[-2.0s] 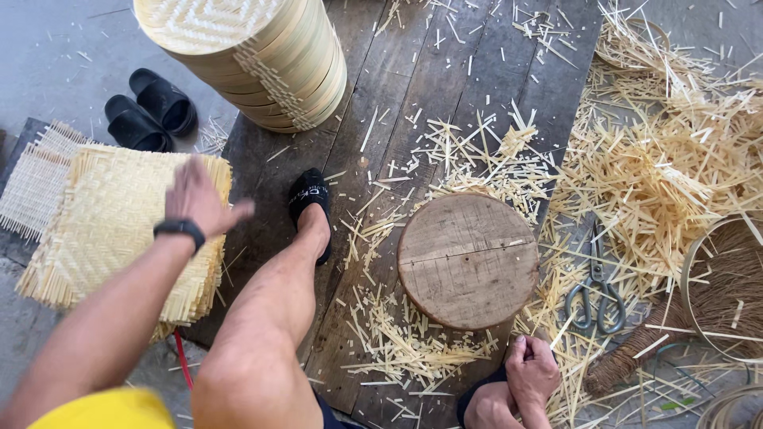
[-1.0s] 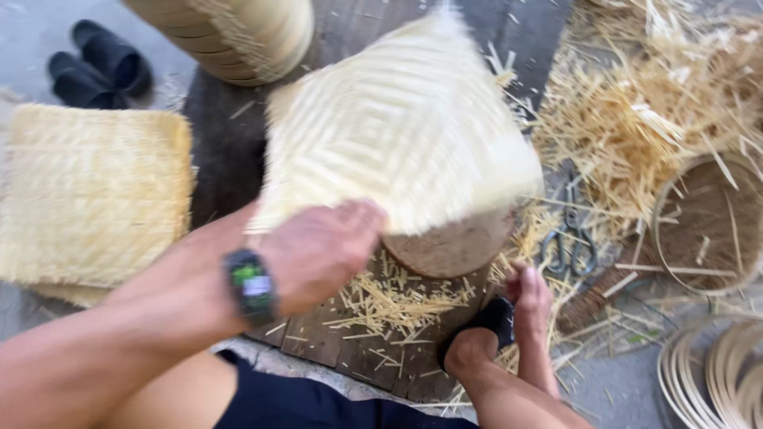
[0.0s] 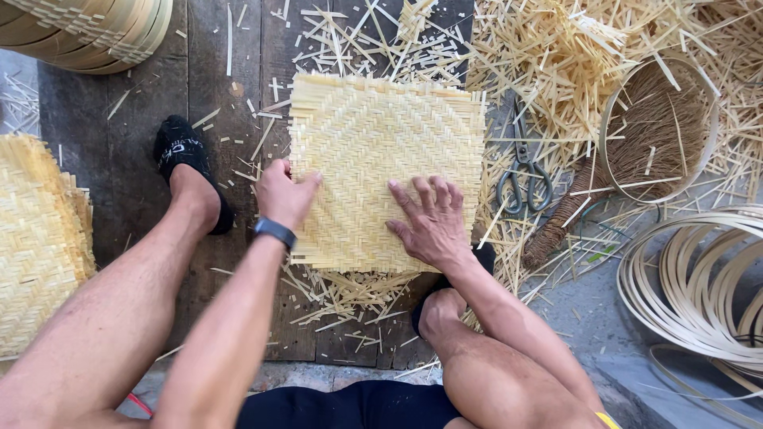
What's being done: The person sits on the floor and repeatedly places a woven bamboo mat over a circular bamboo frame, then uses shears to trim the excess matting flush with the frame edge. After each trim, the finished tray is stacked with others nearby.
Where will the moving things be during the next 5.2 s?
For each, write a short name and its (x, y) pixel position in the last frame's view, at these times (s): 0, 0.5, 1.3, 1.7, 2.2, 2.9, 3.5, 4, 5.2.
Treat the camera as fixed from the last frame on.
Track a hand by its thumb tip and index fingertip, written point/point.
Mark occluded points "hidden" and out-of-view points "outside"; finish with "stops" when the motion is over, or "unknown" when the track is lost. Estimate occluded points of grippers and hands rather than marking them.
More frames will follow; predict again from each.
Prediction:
thin bamboo hoop: hidden hidden hidden (739, 287) (714, 283) (510, 257) (481, 209) (472, 122) (386, 153)
left hand: (315, 176)/(298, 171) (334, 188)/(320, 192) (384, 236)/(381, 159) (379, 224)/(375, 151) (409, 203)/(385, 138) (457, 158)/(431, 192) (382, 114)/(380, 151) (315, 104)/(321, 151) (306, 158)/(301, 135)
right hand: (387, 224)/(391, 181) (389, 224)/(392, 183) (592, 200)/(632, 182) outside outside (656, 175)/(620, 211) (713, 212)/(637, 195) (667, 198)/(601, 199) (460, 170)/(466, 156)

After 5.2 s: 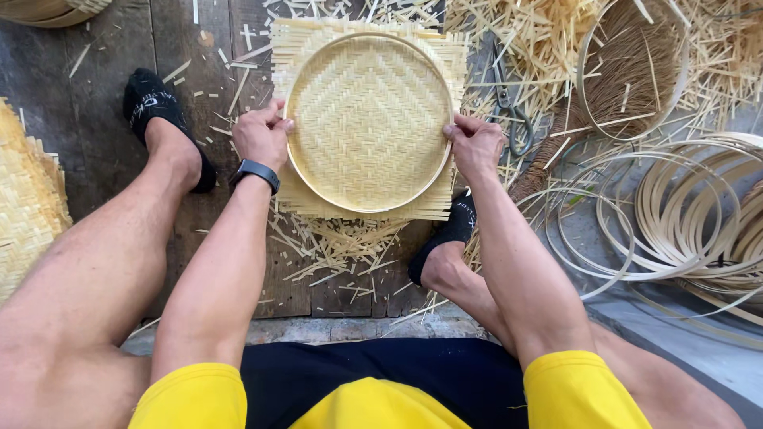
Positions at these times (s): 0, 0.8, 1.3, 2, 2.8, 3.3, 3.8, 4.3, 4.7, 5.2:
woven bamboo mat: (368, 120) (368, 120) (368, 120) (368, 127) (370, 137) (368, 144) (368, 128) (367, 147) (370, 116) (380, 155)
thin bamboo hoop: (370, 122) (367, 123) (366, 130) (370, 136) (369, 142) (368, 148) (368, 129) (367, 149) (369, 116) (380, 155)
left hand: (290, 127)/(284, 103) (291, 124)/(284, 118) (294, 123)/(285, 121) (361, 49)/(359, 42) (374, 33)/(363, 54) (332, 54)/(314, 89) (269, 106)/(271, 121) (286, 119)/(292, 138) (254, 89)/(280, 87) (335, 128)/(297, 119)
right hand: (446, 129)/(451, 114) (446, 129)/(451, 121) (446, 133)/(447, 130) (336, 222)/(332, 178) (430, 49)/(431, 72) (432, 61)/(425, 90) (531, 88)/(537, 102) (462, 153)/(461, 157) (498, 112)/(466, 118) (451, 134)/(469, 116)

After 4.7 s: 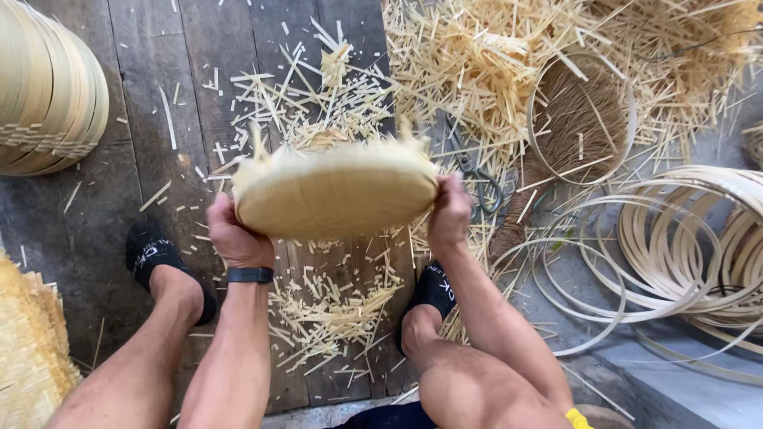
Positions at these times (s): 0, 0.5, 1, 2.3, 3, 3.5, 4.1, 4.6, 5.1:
woven bamboo mat: (335, 191) (351, 223) (354, 232) (345, 227) (337, 228) (334, 229) (339, 228) (344, 232) (342, 236)
thin bamboo hoop: (335, 191) (351, 223) (354, 234) (345, 227) (337, 228) (334, 229) (339, 228) (344, 232) (342, 236)
round wooden mold: hidden (351, 224) (354, 233) (344, 225) (336, 225) (335, 228) (341, 226) (345, 231) (343, 235)
metal shears: (472, 176) (472, 176) (472, 176) (438, 206) (417, 191) (425, 196) (442, 201) (434, 198) (432, 188)
left hand: (219, 192)/(243, 185) (300, 212)/(266, 205) (333, 240)/(317, 202) (391, 242)/(375, 192) (367, 263)/(379, 213) (344, 274)/(383, 238) (384, 272)/(369, 216) (369, 289)/(375, 232) (390, 238)/(330, 205)
right hand: (452, 176)/(425, 183) (411, 203)/(426, 182) (369, 228)/(374, 186) (452, 212)/(463, 212) (426, 200)/(441, 194) (433, 203)/(448, 196) (441, 209)/(455, 195) (445, 206)/(460, 195) (440, 208)/(460, 190)

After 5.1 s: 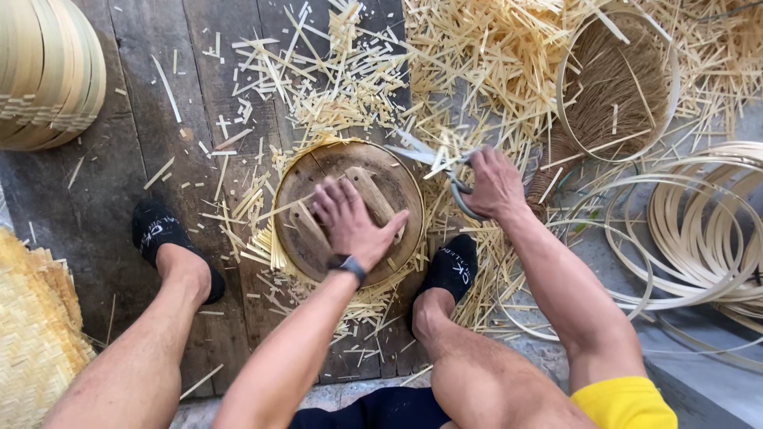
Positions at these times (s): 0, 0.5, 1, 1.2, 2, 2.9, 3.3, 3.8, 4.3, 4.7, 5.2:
metal shears: (446, 166) (436, 170) (426, 169) (426, 169) (423, 166) (427, 168) (436, 177) (467, 134) (486, 160) stops
left hand: (398, 218)/(336, 182) (392, 246)/(367, 182) (379, 263)/(382, 198) (365, 266)/(382, 206) (389, 235)/(354, 189) (359, 270)/(369, 212) (339, 277)/(371, 228) (363, 255)/(359, 247) (379, 152)/(373, 147) (357, 132)/(341, 146) (280, 179)/(276, 180)
right hand: (453, 187)/(477, 168) (446, 187)/(463, 170) (436, 185)/(451, 158) (444, 173)/(453, 165) (429, 179)/(448, 159) (434, 182)/(451, 158) (440, 195)/(458, 171) (470, 158)/(479, 142) (419, 206)/(425, 204) (414, 210)/(418, 213) (415, 221)/(418, 215)

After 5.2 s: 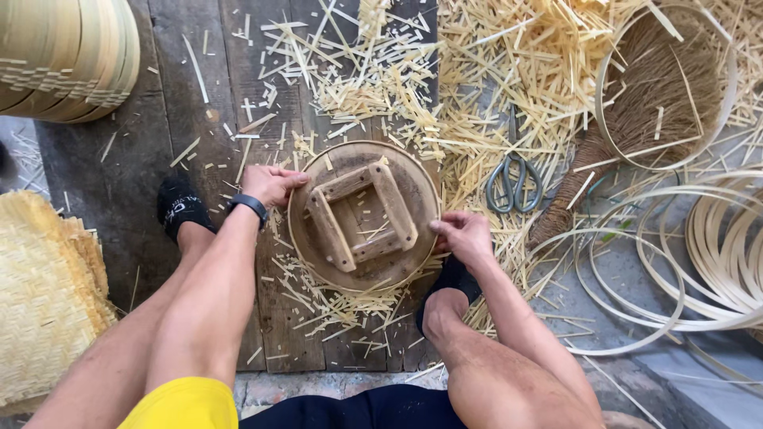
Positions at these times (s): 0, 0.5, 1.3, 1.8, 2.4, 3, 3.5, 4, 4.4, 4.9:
woven bamboo mat: (364, 217) (375, 184) (397, 152) (314, 120) (319, 190) (319, 190) (317, 169) (346, 175) (346, 175) (341, 167)
thin bamboo hoop: (364, 217) (375, 184) (397, 152) (314, 120) (319, 190) (319, 190) (317, 169) (346, 175) (346, 175) (341, 167)
round wooden mold: (364, 217) (375, 184) (418, 165) (425, 200) (383, 187) (341, 174) stops
thin bamboo strip scrap: hidden hidden hidden (275, 240) (261, 247) (196, 199) (187, 169) (180, 142) (174, 122) (172, 170)
left hand: (305, 173)/(301, 174) (352, 254)/(345, 251) (364, 227)/(349, 180) (192, 104)/(229, 116) (263, 183)/(200, 173) (187, 211)/(152, 196) (299, 267)/(320, 252) (246, 157)/(217, 158) (207, 153)/(218, 153) (327, 259)/(349, 241)
right hand: (436, 219)/(439, 214) (444, 198)/(449, 201) (430, 164)/(403, 154) (487, 206)/(442, 202) (438, 239)/(435, 241) (441, 232)/(442, 237) stops

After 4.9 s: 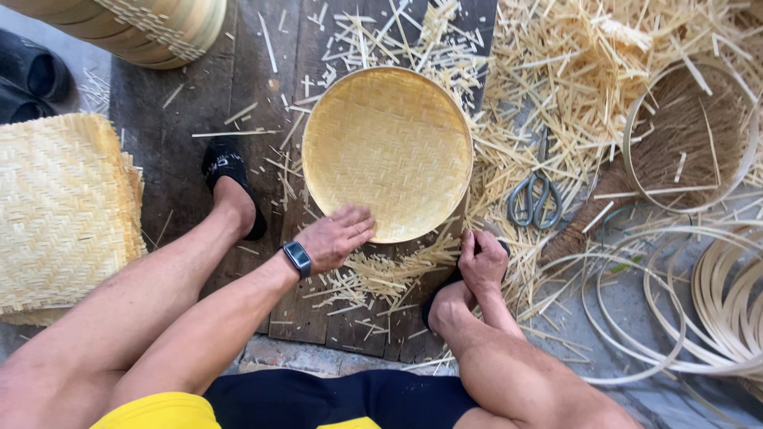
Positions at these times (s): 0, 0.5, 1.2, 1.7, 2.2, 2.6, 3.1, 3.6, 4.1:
woven bamboo mat: (387, 155) outside outside outside hidden hidden hidden hidden hidden
woven bamboo mat: (60, 214) (60, 214) (60, 214) (60, 214) (60, 214) (52, 220) outside (415, 176) (410, 189)
thin bamboo hoop: (387, 155) outside outside outside hidden hidden hidden hidden hidden
left hand: (356, 237)/(382, 223) outside outside (133, 174)/(31, 138) (137, 228)/(41, 226) (131, 253)/(113, 250) outside (375, 265)/(368, 255) (339, 184)/(331, 183)
right hand: (468, 231)/(469, 235) (471, 223)/(470, 226) (471, 219)/(473, 224) (472, 217)/(475, 222) (476, 215)/(475, 218) (477, 216)/(473, 218) (481, 218)/(478, 220) (491, 198)/(481, 193) (472, 203)/(485, 194)

